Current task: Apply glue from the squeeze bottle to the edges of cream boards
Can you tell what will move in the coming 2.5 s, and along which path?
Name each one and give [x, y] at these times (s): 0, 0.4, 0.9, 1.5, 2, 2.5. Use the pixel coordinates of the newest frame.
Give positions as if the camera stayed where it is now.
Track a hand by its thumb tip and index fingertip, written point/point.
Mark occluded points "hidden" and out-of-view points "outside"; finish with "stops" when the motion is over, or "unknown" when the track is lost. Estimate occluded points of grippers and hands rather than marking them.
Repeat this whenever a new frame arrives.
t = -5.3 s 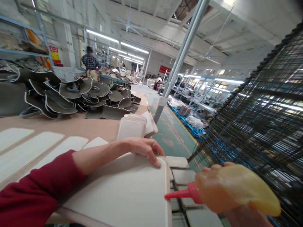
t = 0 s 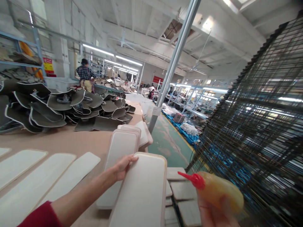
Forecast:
amber glue squeeze bottle with red nozzle: [217, 191] [225, 190] [227, 193] [216, 184] [215, 188] [220, 195]
cream board with rounded corners: [141, 197] [145, 200] [155, 203] [145, 197] [142, 198] [143, 200]
left hand: [142, 158]/[142, 157] [144, 161]/[144, 156] [142, 206]/[147, 189] [134, 194]/[140, 183] [135, 190]/[141, 180] [139, 186]/[145, 177]
right hand: [224, 194]/[218, 181] [234, 192]/[228, 183] [236, 194]/[231, 185] [220, 185]/[224, 177] [220, 192]/[221, 179] [225, 200]/[223, 183]

